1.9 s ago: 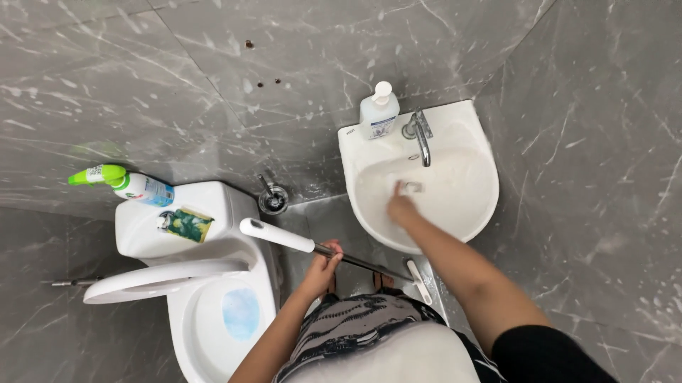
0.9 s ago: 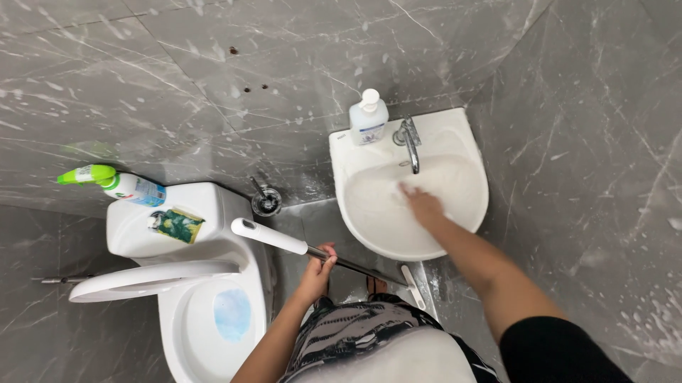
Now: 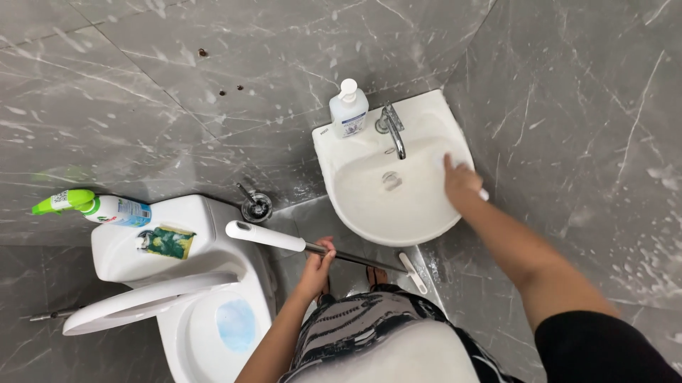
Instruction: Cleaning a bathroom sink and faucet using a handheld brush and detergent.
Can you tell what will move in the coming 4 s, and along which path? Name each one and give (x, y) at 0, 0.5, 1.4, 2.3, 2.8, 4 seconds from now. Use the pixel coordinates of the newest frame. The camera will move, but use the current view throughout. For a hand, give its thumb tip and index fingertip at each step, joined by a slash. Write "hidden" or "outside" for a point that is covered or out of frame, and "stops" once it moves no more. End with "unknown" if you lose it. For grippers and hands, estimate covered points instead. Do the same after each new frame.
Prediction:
white handheld scrub brush: (458, 172) (444, 199) (381, 239) (417, 197) (405, 190) (325, 188)
long-handled floor brush with white grip: (330, 252) (324, 247) (316, 251) (313, 257) (316, 257) (305, 264)
left hand: (334, 250)/(334, 248) (329, 247)/(329, 245) (322, 250)/(322, 247) (319, 255)/(318, 252) (319, 259)/(319, 256) (313, 266)/(312, 263)
right hand: (443, 181)/(438, 158) (443, 204)/(432, 184) (387, 247)/(378, 220) (408, 204)/(409, 183) (391, 210)/(395, 184) (337, 167)/(336, 167)

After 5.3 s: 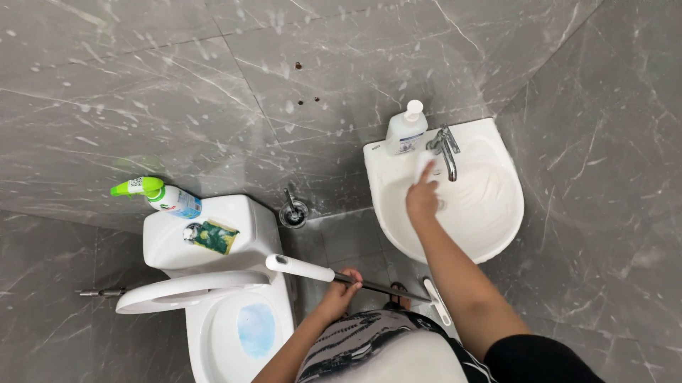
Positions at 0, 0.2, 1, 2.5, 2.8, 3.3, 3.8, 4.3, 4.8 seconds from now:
white handheld scrub brush: (424, 170) (421, 179) (451, 144) (498, 162) (627, 149) (589, 117) (448, 161) (427, 166) (424, 156)
long-handled floor brush with white grip: (357, 282) (358, 279) (374, 262) (454, 250) (505, 224) (549, 192) (548, 181) stops
white pump soap bottle: (406, 130) (406, 130) (406, 130) (406, 130) (406, 130) (406, 130) (398, 126) (391, 130) (381, 132)
left hand: (360, 280)/(358, 276) (361, 279)/(359, 276) (378, 260)/(375, 257) (459, 254)/(456, 251) (509, 236)/(502, 229) (560, 225)/(555, 204) (412, 159)/(392, 131) (399, 141)/(387, 109) (386, 144)/(374, 113)
right hand: (412, 182)/(434, 157) (413, 188)/(427, 163) (451, 156)/(453, 136) (503, 188)/(503, 154) (591, 185)/(649, 149) (570, 157)/(617, 111) (446, 181)/(453, 152) (421, 184)/(439, 163) (411, 169)/(441, 154)

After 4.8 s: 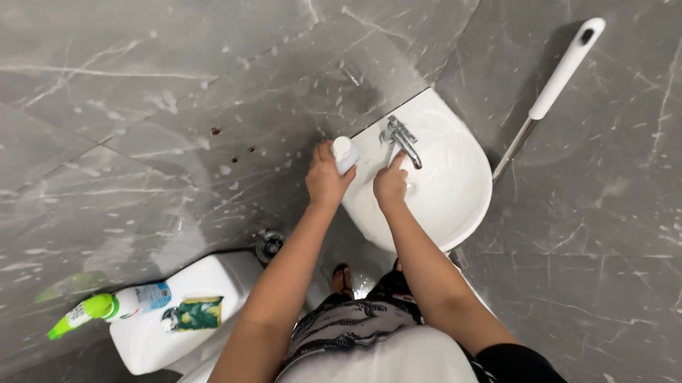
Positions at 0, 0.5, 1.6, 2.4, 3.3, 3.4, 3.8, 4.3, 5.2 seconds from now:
white handheld scrub brush: (392, 160) (374, 182) (380, 165) (389, 169) (384, 140) (397, 164) (404, 168) (437, 183) (420, 128)
white pump soap bottle: (344, 155) (346, 157) (335, 153) (345, 155) (357, 148) (358, 159) (360, 149) (359, 145) (363, 142)
left hand: (354, 168)/(331, 143) (351, 170)/(329, 141) (342, 166)/(319, 140) (347, 171)/(327, 143) (359, 173)/(342, 141) (359, 175)/(340, 141) (360, 171)/(341, 141) (363, 164)/(343, 136) (363, 164)/(344, 135)
right hand: (385, 176)/(407, 153) (370, 202)/(391, 171) (376, 163)/(373, 165) (387, 177)/(390, 171) (383, 154)/(381, 151) (393, 169)/(391, 161) (405, 179)/(403, 174) (442, 194)/(435, 171) (428, 148)/(419, 127)

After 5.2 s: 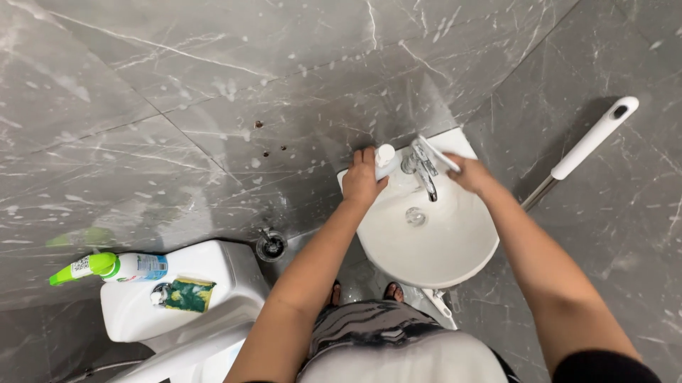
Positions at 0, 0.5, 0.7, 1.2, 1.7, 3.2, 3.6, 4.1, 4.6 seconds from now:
white handheld scrub brush: (442, 157) (436, 186) (448, 191) (406, 165) (414, 183) (401, 218) (404, 202) (387, 212) (408, 206)
white pump soap bottle: (385, 162) (386, 165) (378, 166) (375, 165) (370, 173) (393, 150) stops
left hand: (384, 181)/(372, 150) (387, 181)/(373, 151) (382, 183)/(368, 154) (377, 185)/(364, 157) (375, 187)/(362, 157) (387, 175)/(373, 137) (335, 208)/(321, 180) (328, 216)/(319, 194) (326, 223)/(319, 203)
right hand: (447, 178)/(441, 157) (435, 201)/(441, 174) (444, 210)/(455, 195) (405, 190)/(419, 176) (410, 192)/(419, 178) (399, 215)/(399, 216) (401, 197)/(398, 196) (387, 201)/(392, 200) (398, 201)/(397, 206)

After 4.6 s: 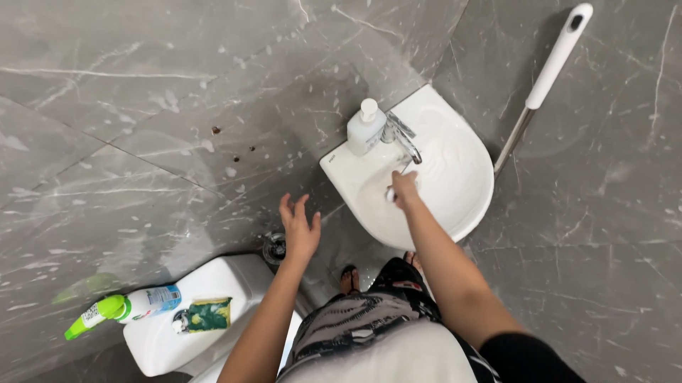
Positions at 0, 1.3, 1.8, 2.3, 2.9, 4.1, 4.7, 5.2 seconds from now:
white handheld scrub brush: (400, 178) (374, 222) (394, 227) (413, 235) (420, 243) (341, 213) (343, 194) (345, 177)
left hand: (317, 214)/(305, 195) (323, 222)/(315, 207) (343, 241)/(333, 228) (389, 300)/(377, 291) (379, 328)/(364, 319) (348, 217)/(354, 217) (345, 155)/(344, 153) (347, 179)/(337, 174)
right hand: (389, 174)/(389, 180) (372, 229)/(383, 204) (401, 236)/(402, 214) (427, 251)/(425, 218) (426, 255)/(425, 224) (386, 262)/(377, 242) (394, 246)/(386, 234) (400, 246)/(391, 234)

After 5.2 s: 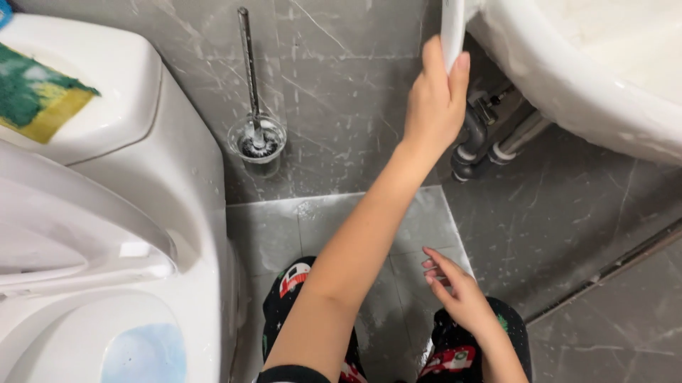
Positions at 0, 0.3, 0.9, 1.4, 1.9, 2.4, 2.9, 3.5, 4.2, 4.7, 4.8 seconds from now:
white handheld scrub brush: (453, 37) (446, 23) (442, 81) (442, 144) (425, 72) (426, 109) (428, 108) (435, 127) (477, 155) (479, 192) (546, 255)
left hand: (458, 41)/(438, 27) (460, 37)/(443, 26) (457, 101)/(453, 105) (452, 159)/(457, 143) (438, 88)/(436, 92) (435, 124)/(441, 126) (434, 129)/(447, 130) (438, 149)/(443, 151) (423, 201)/(410, 173) (422, 219)/(421, 199) (427, 220)/(427, 200)
right hand: (428, 279)/(424, 247) (429, 288)/(427, 256) (438, 294)/(438, 262) (457, 257)/(463, 230) (459, 268)/(465, 242) (444, 206)/(462, 182) (435, 172)/(453, 152) (434, 188)/(450, 170) (468, 179)/(480, 164) (469, 226)/(476, 204) (504, 277)/(502, 251)

